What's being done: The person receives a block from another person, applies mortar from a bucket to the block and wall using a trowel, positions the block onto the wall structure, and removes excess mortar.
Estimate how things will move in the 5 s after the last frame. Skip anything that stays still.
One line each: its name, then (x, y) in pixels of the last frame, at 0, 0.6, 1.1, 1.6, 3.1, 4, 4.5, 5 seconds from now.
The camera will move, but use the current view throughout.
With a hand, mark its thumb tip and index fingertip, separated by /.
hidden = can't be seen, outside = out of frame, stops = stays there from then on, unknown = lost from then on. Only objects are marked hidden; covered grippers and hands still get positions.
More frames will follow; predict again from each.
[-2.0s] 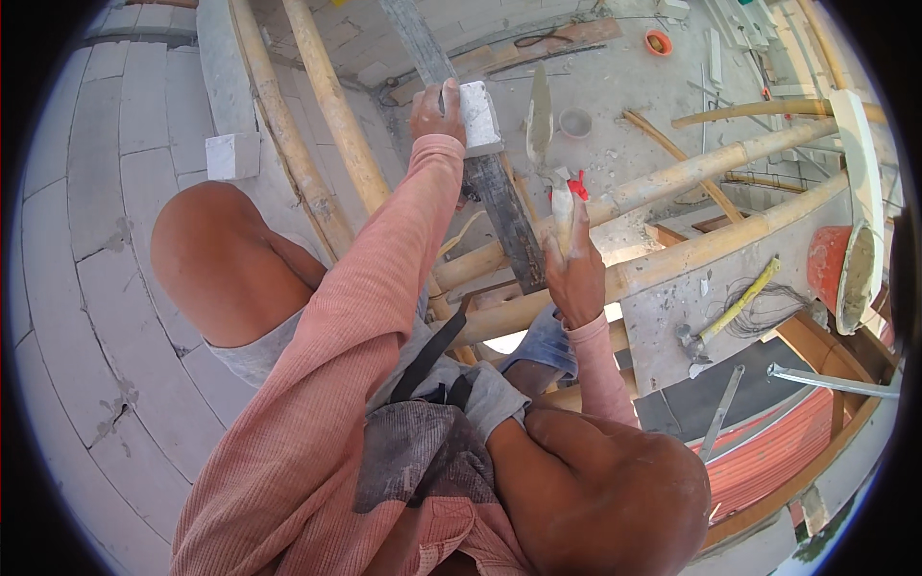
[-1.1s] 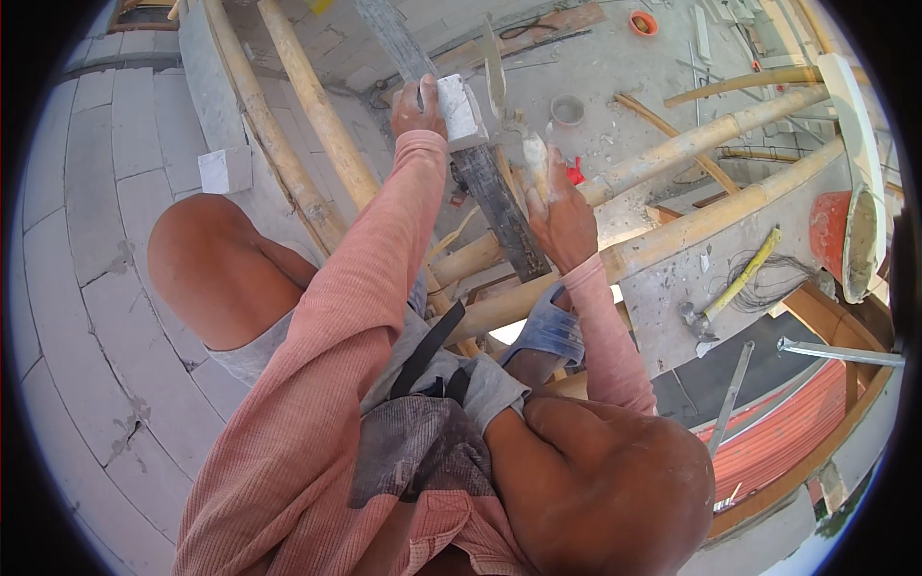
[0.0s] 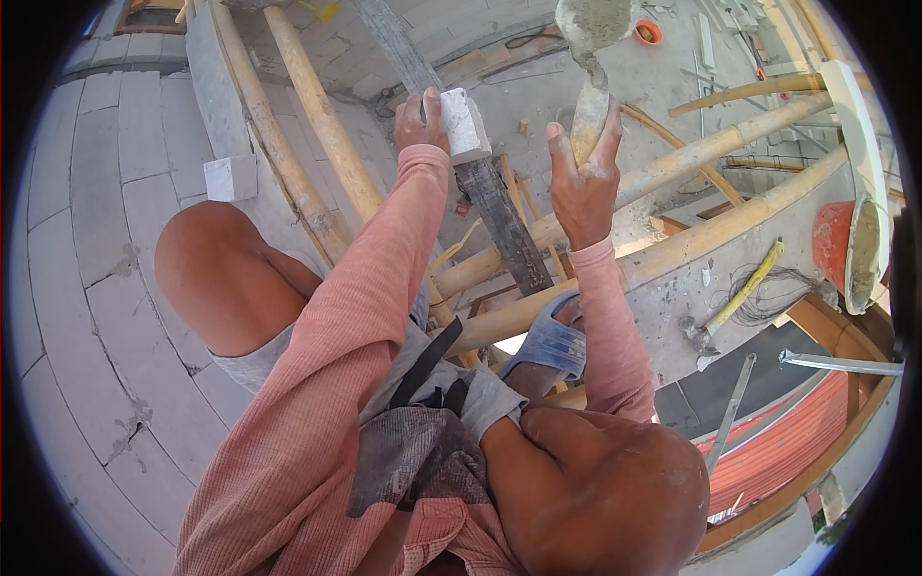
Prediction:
white concrete block: (460, 125) (461, 126) (461, 126) (461, 126) (460, 126) (459, 125) (456, 125) (444, 139)
wooden-handled trowel: (592, 69) (492, 120) (498, 125) (504, 144) (513, 160) (510, 160) (506, 161) (500, 167)
left hand: (432, 91)/(428, 97) (434, 89)/(429, 97) (434, 90)/(428, 96) (435, 93)/(428, 99) (437, 83)/(428, 90) (434, 86)/(428, 93) (428, 89)/(407, 91) (424, 103)/(461, 116)
right hand: (544, 138)/(585, 95) (526, 140)/(570, 108) (519, 170)/(541, 132) (522, 200)/(541, 163) (534, 216)/(552, 175) (536, 211)/(549, 170) (527, 220)/(541, 174) (527, 222)/(538, 177)

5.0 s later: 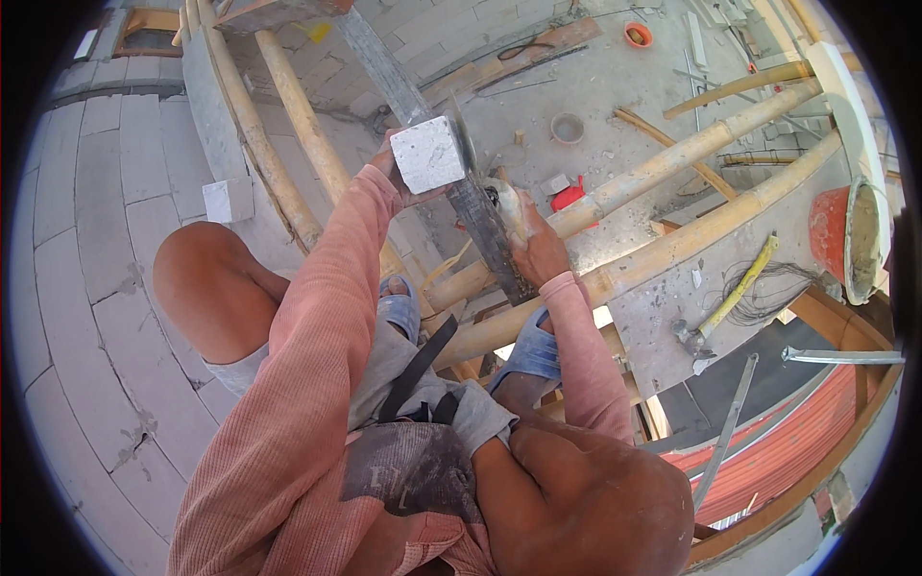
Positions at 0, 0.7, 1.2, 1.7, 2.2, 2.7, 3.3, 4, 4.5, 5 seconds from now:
white concrete block: (429, 156) (438, 125) (439, 135) (436, 135) (434, 137) (420, 141) (429, 142) (425, 141) (421, 142) (414, 143)
wooden-handled trowel: (484, 180) (537, 145) (492, 154) (533, 73) (498, 99) (460, 149) (490, 122) (588, 41) (546, 31) (503, 43)
left hand: (408, 122)/(445, 132) (435, 151)/(406, 94) (438, 169)/(405, 104) (405, 111)/(428, 108) (399, 112)/(428, 110) (386, 113)/(416, 103) (394, 107)/(424, 104) (396, 115)/(426, 112) (392, 119)/(425, 114) (382, 118)/(416, 112)
right hand: (514, 234)/(522, 188) (532, 203)/(553, 185) (503, 210)/(529, 182) (519, 158)/(560, 125) (502, 171)/(537, 141) (483, 208)/(508, 174) (498, 186)/(523, 156) (516, 126)/(561, 92) (496, 116)/(543, 85) (477, 118)/(516, 93)

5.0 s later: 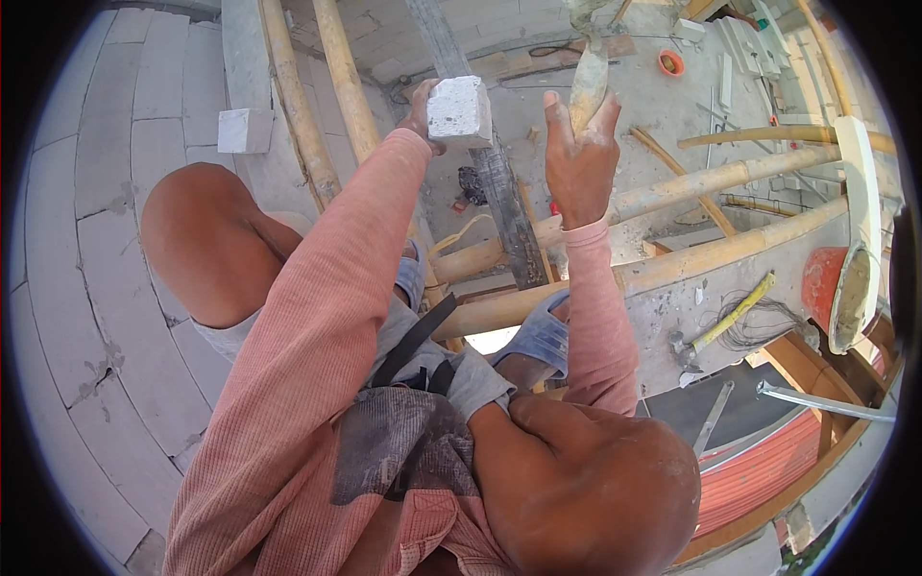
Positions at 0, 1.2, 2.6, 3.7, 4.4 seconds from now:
wooden-handled trowel: (594, 40) (507, 146) (592, 159) (509, 126) (551, 79)
right hand: (552, 99)/(590, 88) (512, 208)/(534, 187) (557, 187)/(600, 172) (524, 177)/(546, 159) (545, 146)/(573, 129)

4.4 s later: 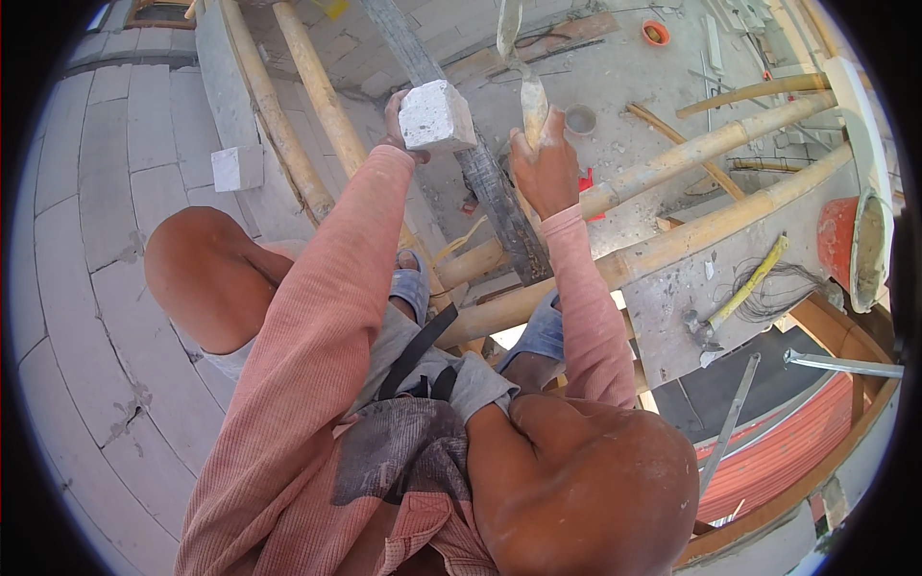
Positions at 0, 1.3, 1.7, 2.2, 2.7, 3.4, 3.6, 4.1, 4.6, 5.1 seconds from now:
white concrete block: (435, 117) (608, 142) (661, 205) (661, 215) (785, 345) hidden hidden (826, 507) stops
wooden-handled trowel: (519, 66) (681, 338) (675, 335) (668, 324) (665, 317) (660, 309) stops
left hand: (405, 87)/(437, 86) (575, 82)/(604, 105) (662, 176)/(632, 157) (646, 170)/(653, 184) (780, 326)/(777, 300) (642, 228)/(642, 212) (630, 211)/(629, 195) (609, 191)/(604, 176) (605, 185)/(599, 175) (596, 180)/(590, 172)
right hand: (520, 136)/(546, 114) (557, 471)/(571, 456) (575, 431)/(651, 399) (561, 415)/(638, 376) (771, 422)/(798, 392) unknown

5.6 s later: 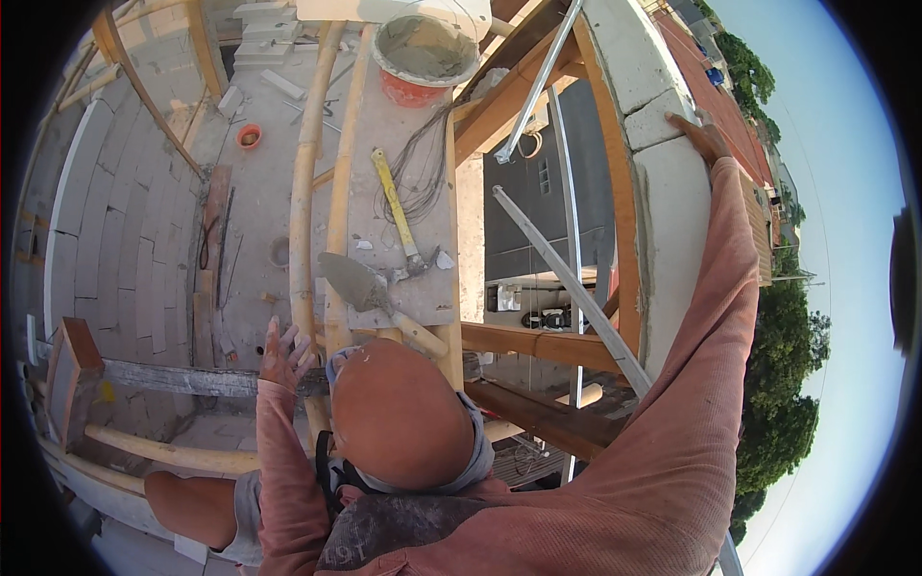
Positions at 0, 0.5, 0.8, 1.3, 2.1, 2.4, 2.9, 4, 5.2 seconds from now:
white concrete block: (658, 121) (698, 101) (645, 43) (76, 343) outside outside hidden (213, 379) (234, 384)
wooden-handled trowel: (377, 297) (377, 297) (377, 297) (377, 297) (377, 297) (377, 297) (377, 297) (384, 305) (443, 59)
left hand: (269, 325)/(274, 318) (263, 328)/(270, 322) (241, 318)/(251, 310) (103, 433)/(112, 361) outside outside (360, 540)/(353, 456) (175, 395)/(190, 358) (206, 403)/(216, 377)
right hand: (668, 117)/(695, 111) (716, 85)/(737, 91) (686, 34)/(694, 28) (63, 282)/(74, 261) (276, 569)/(259, 541) (201, 502)/(191, 466) (377, 132)/(395, 141) (400, 340)/(406, 311) (449, 58)/(460, 53)

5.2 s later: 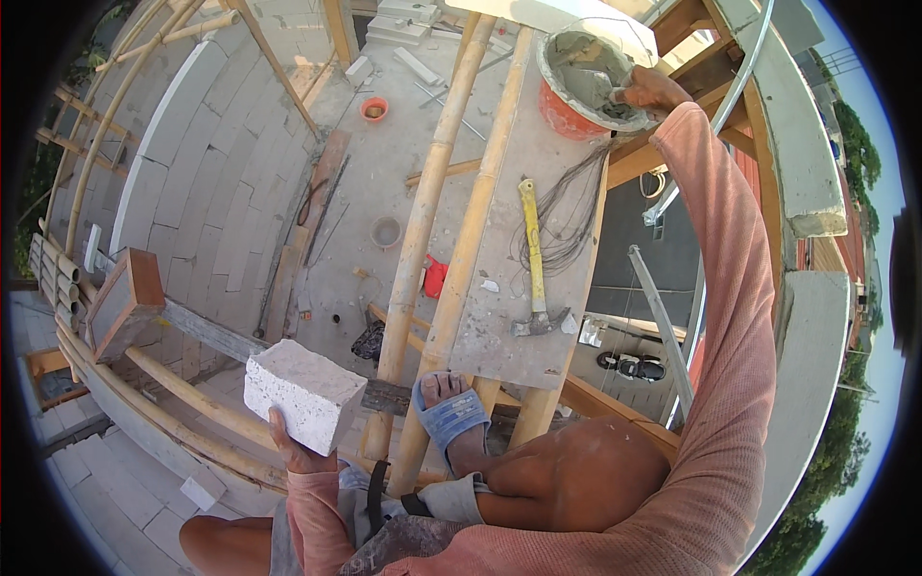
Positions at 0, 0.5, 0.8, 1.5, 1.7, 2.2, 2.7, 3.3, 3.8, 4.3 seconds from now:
white concrete block: (304, 395) (297, 398) (299, 397) (307, 391) (303, 391) (313, 385) (321, 387) (317, 387) (297, 348) (303, 299)
wooden-handled trowel: (608, 94) (615, 108) (614, 88) (613, 104) (613, 107) (720, 191) (774, 257) (706, 244) (625, 101) (609, 107)
left hand: (268, 411)/(284, 378) (260, 413)/(279, 379) (262, 412)/(282, 377) (268, 403)/(288, 369) (264, 402)/(285, 369) (274, 393)/(304, 361) (278, 393)/(311, 364) (274, 394)/(306, 362) (262, 364)/(278, 328) (270, 309)/(285, 280)
right hand: (617, 95)/(627, 91) (633, 108)/(633, 130) (627, 98)/(638, 91) (629, 108)/(634, 126) (629, 114)/(627, 128) (722, 220)/(710, 217) (764, 274)/(753, 257) (705, 268)/(683, 252) (647, 109)/(654, 101) (622, 104)/(629, 104)

